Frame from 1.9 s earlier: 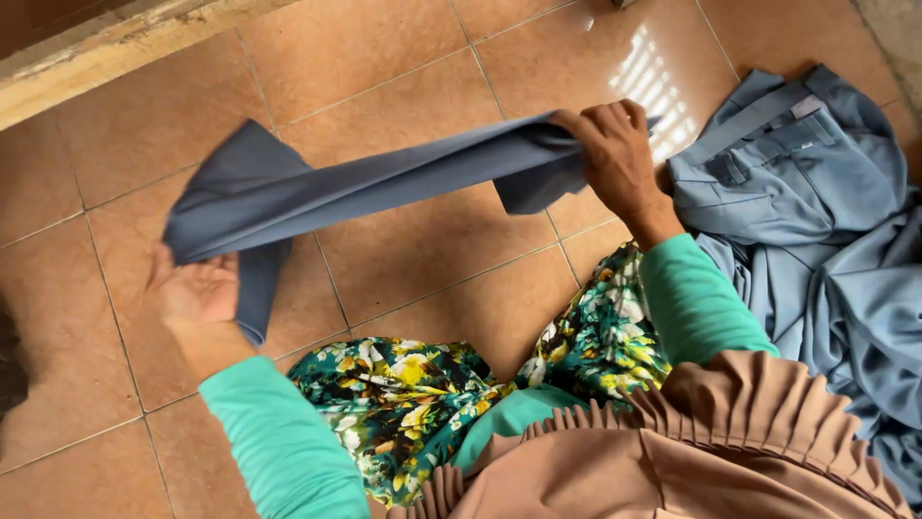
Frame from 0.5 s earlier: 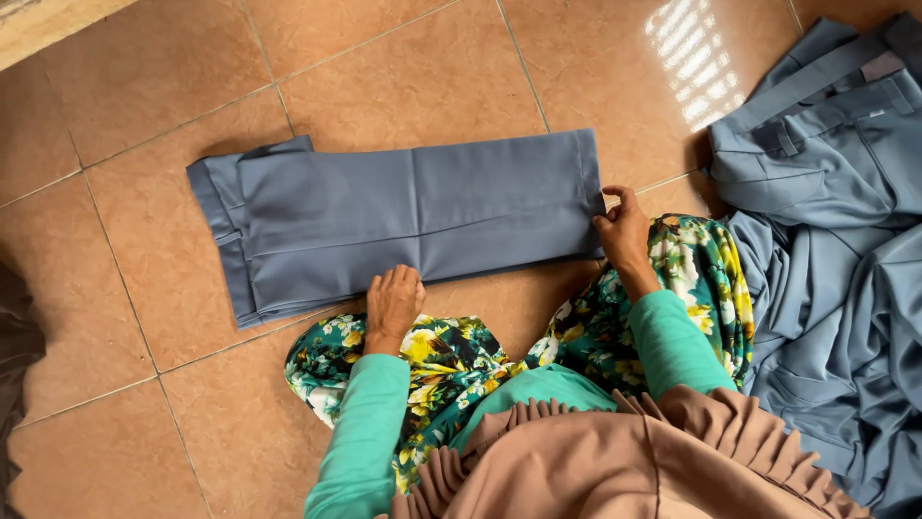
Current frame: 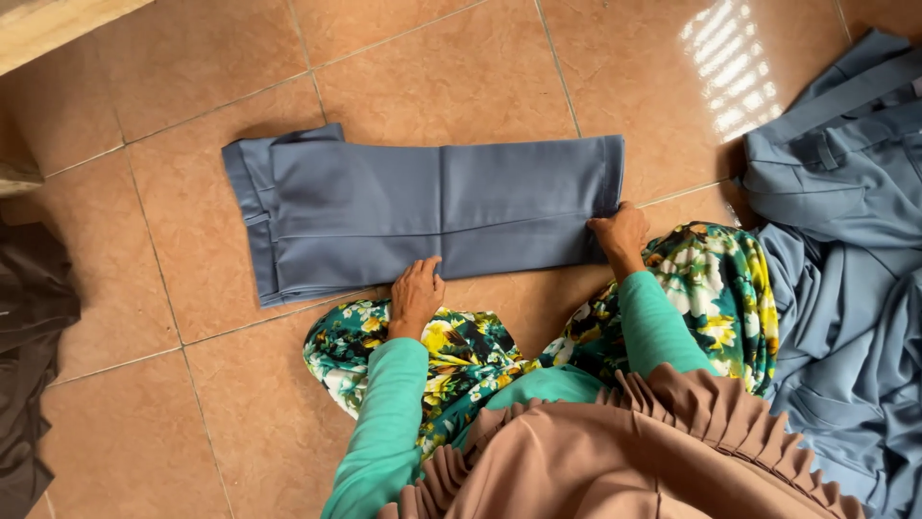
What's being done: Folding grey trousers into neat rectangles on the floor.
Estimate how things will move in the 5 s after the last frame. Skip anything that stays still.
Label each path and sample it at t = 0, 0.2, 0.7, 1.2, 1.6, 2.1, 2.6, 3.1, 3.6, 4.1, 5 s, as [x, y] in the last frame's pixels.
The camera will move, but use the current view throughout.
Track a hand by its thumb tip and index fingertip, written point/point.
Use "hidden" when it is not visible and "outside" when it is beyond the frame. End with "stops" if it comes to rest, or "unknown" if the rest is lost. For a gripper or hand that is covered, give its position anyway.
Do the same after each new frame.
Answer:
grey trousers: [425, 212] [429, 210] [510, 197] [441, 204] [437, 201] [492, 195] [504, 191] [494, 202] [481, 220] [458, 200] [490, 213]
left hand: [438, 277]/[438, 262] [442, 266]/[434, 240] [608, 251]/[603, 218] [423, 215]/[442, 213] [441, 237]/[429, 219] [520, 240]/[514, 216] [404, 226]/[439, 227] [434, 262]/[403, 251] [455, 276]/[440, 272] [495, 199]/[475, 159] [483, 291]/[455, 279]
right hand: [591, 221]/[615, 212] [580, 207]/[597, 190] [741, 142]/[747, 96] [504, 203]/[511, 155] [604, 213]/[621, 189] [651, 168]/[662, 140] [469, 246]/[474, 194] [543, 304]/[543, 241] [553, 297]/[545, 239] [530, 269]/[522, 261] [570, 207]/[581, 207]

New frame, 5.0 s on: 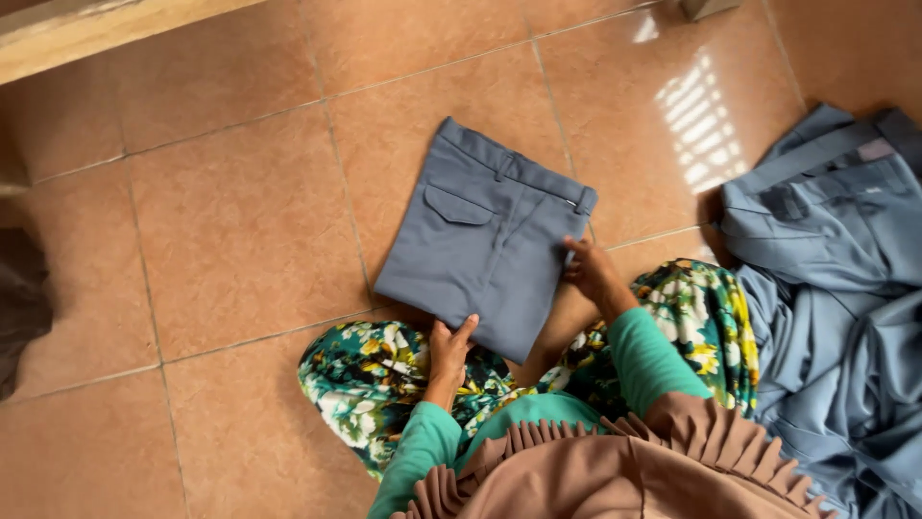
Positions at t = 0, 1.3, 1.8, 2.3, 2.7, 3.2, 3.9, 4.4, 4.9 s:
grey trousers: [487, 239] [220, 380] stops
left hand: [480, 314]/[450, 302] [287, 461]/[268, 471] [279, 352]/[253, 348] [336, 272]/[308, 265] [456, 239]/[426, 223] [573, 215]/[546, 189] [816, 337]/[814, 302] [882, 393]/[859, 372] [813, 331]/[770, 321]
right hand: [563, 238]/[572, 239] [331, 293]/[338, 268] [317, 291]/[302, 260] [376, 265]/[371, 228] [490, 242]/[497, 206] [612, 227]/[633, 197] outside outside [847, 316]/[894, 287]

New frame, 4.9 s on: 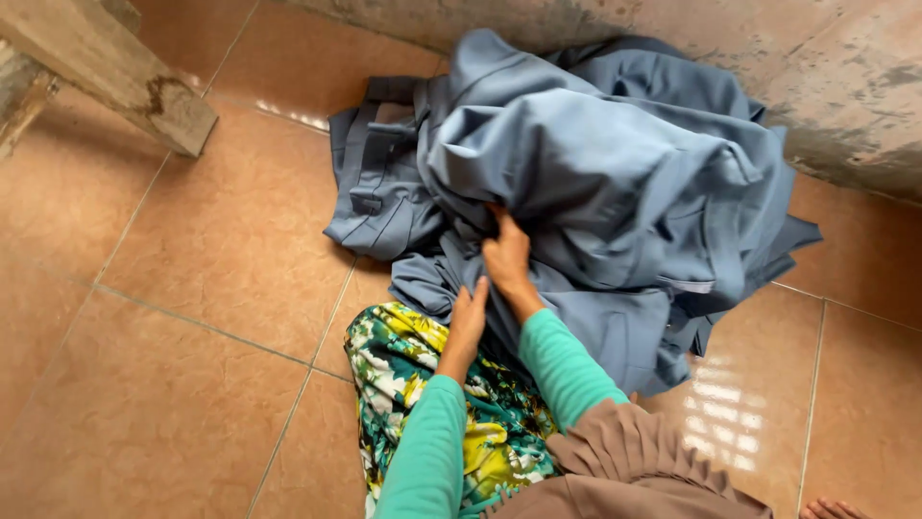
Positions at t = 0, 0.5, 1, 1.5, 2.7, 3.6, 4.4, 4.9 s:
grey trousers: [605, 180] [556, 193] [562, 187] [505, 233] [397, 280] [403, 312] [286, 411] [240, 447]
left hand: [485, 274]/[475, 281] [451, 294]/[422, 287] [549, 312]/[536, 249] [335, 328]/[329, 329] [190, 414]/[196, 411] [214, 412]/[232, 414] outside outside
right hand: [493, 240]/[488, 200] [500, 246]/[493, 233] [599, 266]/[617, 228] [422, 185]/[414, 131] [219, 270]/[192, 269] [401, 362]/[347, 334] [296, 465]/[239, 467] [193, 457]/[139, 481]

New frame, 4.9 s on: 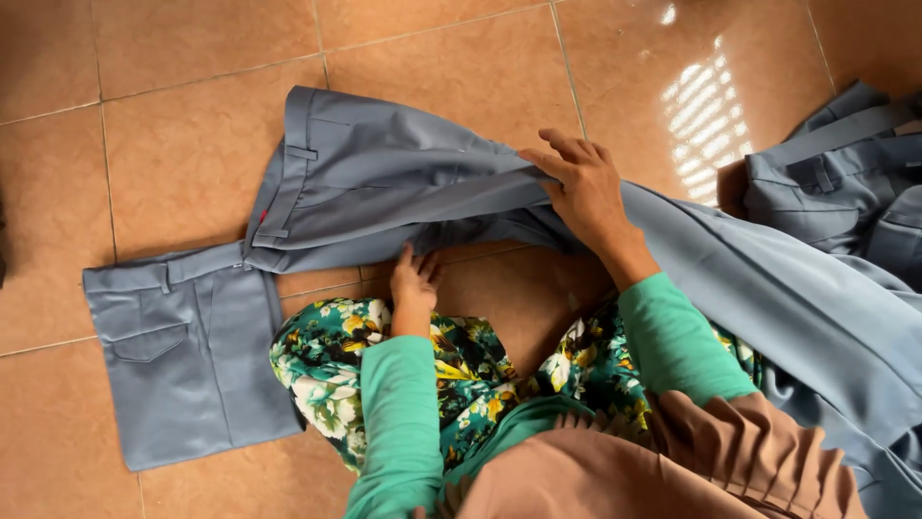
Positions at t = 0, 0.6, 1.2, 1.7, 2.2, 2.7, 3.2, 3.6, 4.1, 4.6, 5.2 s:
grey trousers: [555, 209] [549, 218] [544, 217] [442, 188] [440, 167] [461, 143] [430, 188] [428, 186] [444, 159] [414, 197] [414, 199]
left hand: [408, 243]/[411, 248] [397, 264]/[409, 265] [347, 202]/[335, 229] [243, 211]/[242, 242] [305, 160]/[316, 176] [200, 129]/[205, 154] [395, 237]/[371, 243] [403, 214]/[408, 233] [300, 240]/[297, 251] [385, 261]/[367, 267] [394, 265]/[358, 268]
right hand: [549, 179]/[523, 151] [533, 236]/[526, 226] [552, 254]/[542, 222] [585, 223]/[563, 211] [634, 215]/[628, 193] [676, 151]/[658, 151] [644, 221]/[678, 194] [640, 202]/[659, 197] [653, 91]/[654, 75] [625, 180]/[633, 174] [620, 205]/[633, 200]

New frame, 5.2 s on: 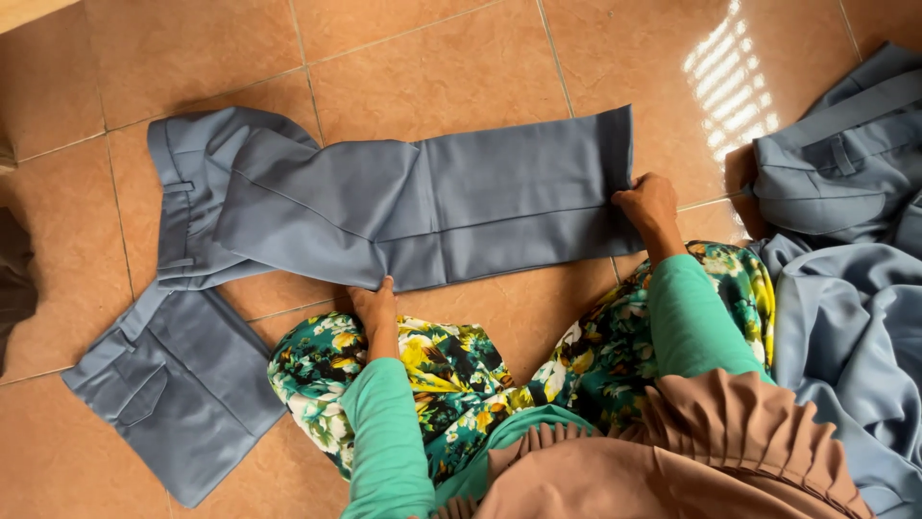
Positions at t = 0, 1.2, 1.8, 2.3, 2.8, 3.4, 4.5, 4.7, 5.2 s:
grey trousers: [401, 209] [464, 198] [468, 186] [437, 190] [492, 185] [509, 176] [465, 199] [436, 202] [458, 202]
left hand: [387, 276]/[353, 280] [327, 248]/[307, 269] [279, 260]/[296, 263] [312, 244]/[314, 247] [292, 236]/[322, 263] [289, 233]/[294, 229] [252, 268]/[258, 269] [174, 274]/[191, 260] [326, 265]/[319, 250]
right hand: [614, 200]/[629, 193] [716, 178]/[768, 126] [345, 208]/[326, 199] [267, 235]/[280, 234] [451, 194]/[468, 193] [430, 102]/[436, 90] [396, 280]/[385, 245] [444, 298]/[435, 255] [444, 276]/[445, 271]

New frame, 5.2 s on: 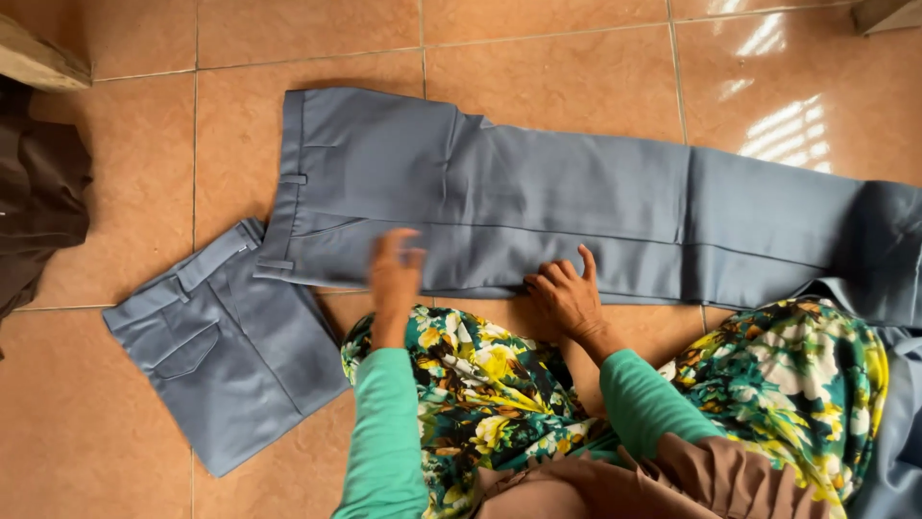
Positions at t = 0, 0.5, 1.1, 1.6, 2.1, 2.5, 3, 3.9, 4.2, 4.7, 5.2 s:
grey trousers: [562, 213] [580, 213] [562, 223] [557, 208] [500, 215] [493, 203] [504, 201] [580, 213] [545, 215] [504, 214] [520, 209]
left hand: [418, 250]/[415, 234] [460, 272]/[456, 266] [472, 305]/[469, 287] [434, 262]/[425, 255] [378, 265]/[369, 240] [553, 230]/[555, 208] [577, 210]/[564, 179] [730, 273]/[722, 245] [530, 211]/[558, 208] [506, 236]/[483, 208] [536, 209]/[528, 182]
right hand: [530, 285]/[531, 279] [561, 282]/[550, 270] [627, 304]/[622, 288] [584, 306]/[589, 272] [573, 264]/[572, 245] [713, 227]/[712, 210] [752, 236]/[796, 220] [895, 178]/[886, 152] [634, 213]/[632, 165] [653, 231]/[652, 217] [669, 209]/[686, 182]

